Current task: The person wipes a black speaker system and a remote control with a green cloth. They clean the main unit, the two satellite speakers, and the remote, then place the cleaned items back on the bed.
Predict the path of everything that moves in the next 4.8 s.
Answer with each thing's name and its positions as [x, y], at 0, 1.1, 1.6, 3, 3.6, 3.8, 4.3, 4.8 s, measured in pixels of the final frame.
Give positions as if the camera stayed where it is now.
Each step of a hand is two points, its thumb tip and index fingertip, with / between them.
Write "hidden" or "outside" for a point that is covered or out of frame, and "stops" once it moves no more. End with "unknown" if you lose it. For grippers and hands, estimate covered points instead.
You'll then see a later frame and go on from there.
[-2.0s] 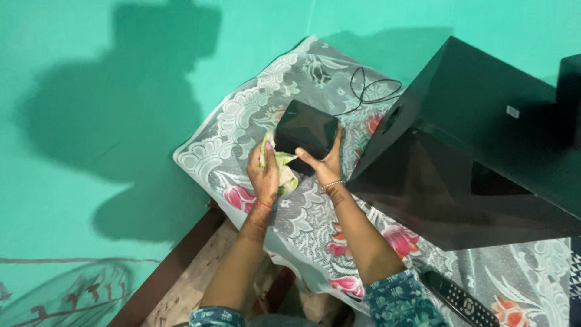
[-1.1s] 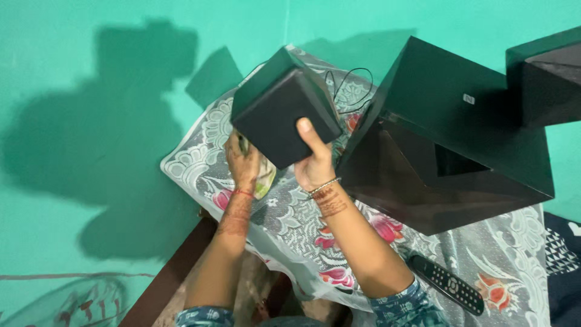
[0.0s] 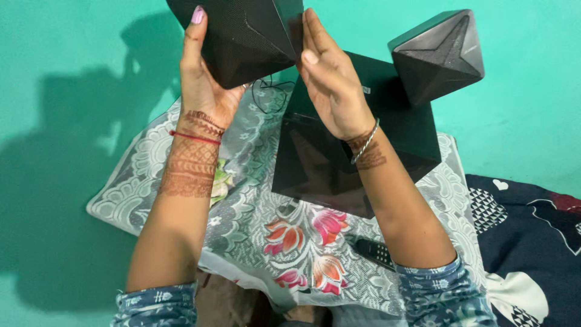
small black satellite speaker: [247, 35] [327, 31] [336, 35] [341, 33] [326, 53] stops
small black satellite speaker: [438, 56] [438, 56] [438, 56] [418, 51] [430, 74] stops
green and white cloth: [219, 182] [219, 182] [219, 182] [219, 182] [219, 182] [197, 178] [236, 179] [419, 281]
black remote control: [376, 253] [376, 253] [376, 253] [376, 253] [376, 253] [376, 253] [371, 253] [403, 219]
left hand: [194, 21]/[230, 5] [317, 2]/[318, 5] [329, 16]/outside [332, 73]/outside [226, 122]/[193, 96] [206, 178]/[174, 155] [211, 174]/[187, 168] [382, 249]/[348, 200]
right hand: [310, 58]/[311, 12] [370, 26]/[348, 38] [369, 51]/[371, 58] [395, 95]/[473, 24] [451, 130]/[476, 113] [397, 182]/[400, 180] [364, 263]/[362, 245] [391, 200]/[390, 164]

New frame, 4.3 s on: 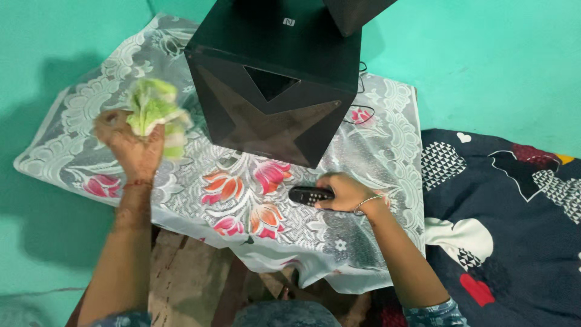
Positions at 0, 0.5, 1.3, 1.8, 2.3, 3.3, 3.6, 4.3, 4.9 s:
green and white cloth: [156, 113] [282, 144] [335, 136] [337, 140] [336, 146] [297, 121] [289, 122] [313, 150] [277, 126]
black remote control: [318, 195] [316, 139] [352, 199] [366, 194] [375, 129] [326, 176] [328, 178] [336, 152] [321, 194]
left hand: [161, 126]/[133, 119] [300, 175]/[267, 130] [356, 147]/[338, 109] [352, 122]/[357, 120] [358, 172]/[358, 138] [327, 108]/[308, 107] [315, 105]/[297, 100] [336, 157]/[325, 124] [289, 120]/[286, 97]
right hand: [318, 208]/[318, 192] [316, 131]/[319, 98] [362, 152]/[340, 140] [351, 205]/[349, 153] [406, 106]/[352, 110] [333, 144]/[321, 115] [338, 142]/[325, 112] [358, 124]/[341, 92] [290, 199]/[303, 131]

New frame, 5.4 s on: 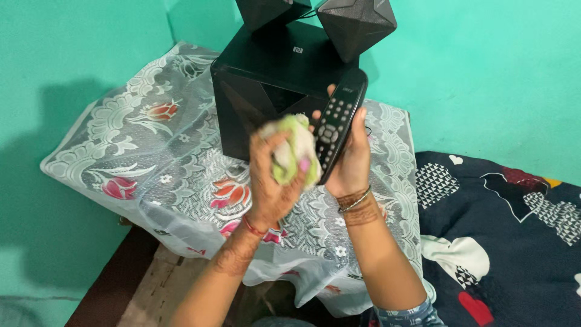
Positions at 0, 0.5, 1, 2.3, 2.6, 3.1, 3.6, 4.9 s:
green and white cloth: [293, 151] [303, 157] [315, 136] [275, 146] [293, 156] [274, 154] [287, 158] [299, 173]
black remote control: [339, 126] [347, 122] [344, 116] [316, 139] [320, 134] [310, 153] [306, 177] [330, 150]
left hand: [310, 158]/[286, 128] [318, 157]/[303, 138] [336, 154]/[313, 108] [284, 131]/[286, 123] [306, 149]/[300, 128] [281, 141]/[284, 130] [284, 150]/[286, 125] [302, 161]/[307, 144]
right hand: [366, 110]/[334, 89] [379, 122]/[336, 95] [369, 129]/[346, 97] [352, 124]/[317, 107] [347, 129]/[320, 105] [333, 128]/[307, 123] [319, 145]/[302, 129] [326, 168]/[336, 112]

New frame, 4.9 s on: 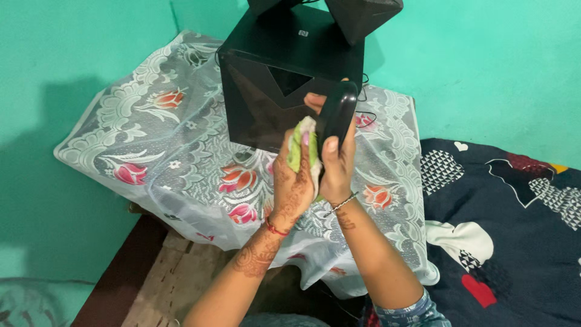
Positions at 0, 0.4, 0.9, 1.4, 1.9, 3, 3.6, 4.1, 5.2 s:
green and white cloth: [304, 152] [286, 139] [304, 149] [281, 127] [310, 130] [288, 126] [286, 122] [256, 98] [234, 35]
black remote control: [334, 125] [325, 139] [331, 136] [334, 149] [313, 195] [349, 131] [342, 88] [313, 63] [301, 26]
left hand: [307, 139]/[311, 123] [290, 128]/[291, 122] [308, 140]/[302, 120] [281, 125]/[276, 109] [319, 131]/[305, 102] [296, 121]/[281, 103] [299, 110]/[290, 106] [281, 96]/[268, 61] [263, 43]/[266, 15]
right hand: [331, 141]/[339, 90] [333, 144]/[332, 92] [347, 162]/[324, 99] [327, 145]/[337, 112] [315, 141]/[320, 114] [352, 104]/[346, 93] [376, 68]/[354, 56] [349, 55]/[351, 43] [316, 53]/[333, 34]

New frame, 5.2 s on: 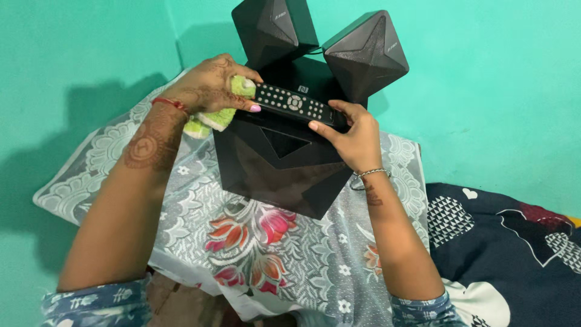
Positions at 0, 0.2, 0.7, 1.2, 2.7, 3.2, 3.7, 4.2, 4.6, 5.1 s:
green and white cloth: [223, 105] [226, 104] [234, 104] [227, 109] [162, 82] [185, 88] [202, 56] [213, 48] [248, 59] [228, 50]
thin black speaker cable: [221, 87] [221, 87] [221, 87] [221, 87] [221, 87] [221, 87] [252, 83] [251, 86] [238, 89] [239, 71]
left hand: [255, 114]/[259, 83] [254, 119]/[259, 87] [252, 128]/[258, 98] [252, 125]/[256, 98] [178, 82]/[184, 63] [195, 88]/[196, 63] [194, 47]/[196, 42] [208, 37]/[204, 37] [256, 56]/[261, 45] [230, 48]/[236, 33]
right hand: [313, 127]/[333, 104] [312, 126]/[333, 103] [308, 130]/[325, 106] [308, 124]/[326, 109] [209, 66]/[230, 54] [154, 91]/[175, 75] [238, 79]/[254, 77] [256, 74]/[267, 70] [250, 77]/[253, 73] [261, 56]/[271, 52]

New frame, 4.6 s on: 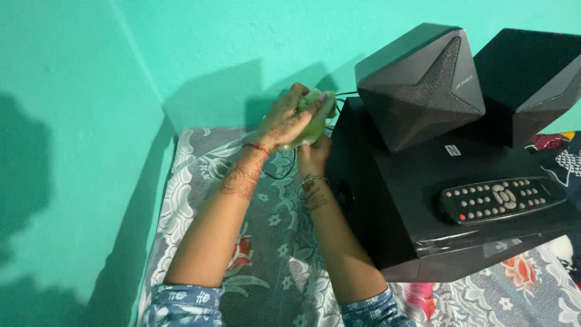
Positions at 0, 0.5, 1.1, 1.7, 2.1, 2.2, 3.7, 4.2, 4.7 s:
green and white cloth: [310, 118] [290, 118] [289, 122] [288, 138] [270, 142] [270, 140] [264, 158] [259, 161] [251, 165]
thin black speaker cable: [292, 153] [299, 134] [311, 107] [312, 103] [301, 112] [300, 111] [292, 113] [279, 118] [280, 122]
left hand: [317, 111]/[328, 98] [294, 115]/[295, 93] [302, 116]/[296, 96] [300, 127]/[284, 118] [274, 131]/[265, 117] [275, 127]/[265, 114] [273, 144]/[258, 139] [264, 143]/[254, 138] [257, 146]/[250, 138]
right hand: [298, 132]/[299, 126] [325, 110]/[326, 98] [283, 136]/[282, 133] [315, 102]/[308, 99] [304, 108]/[299, 110] [292, 111]/[284, 116] [292, 110]/[285, 114] [273, 116]/[266, 122] [275, 116]/[276, 137]

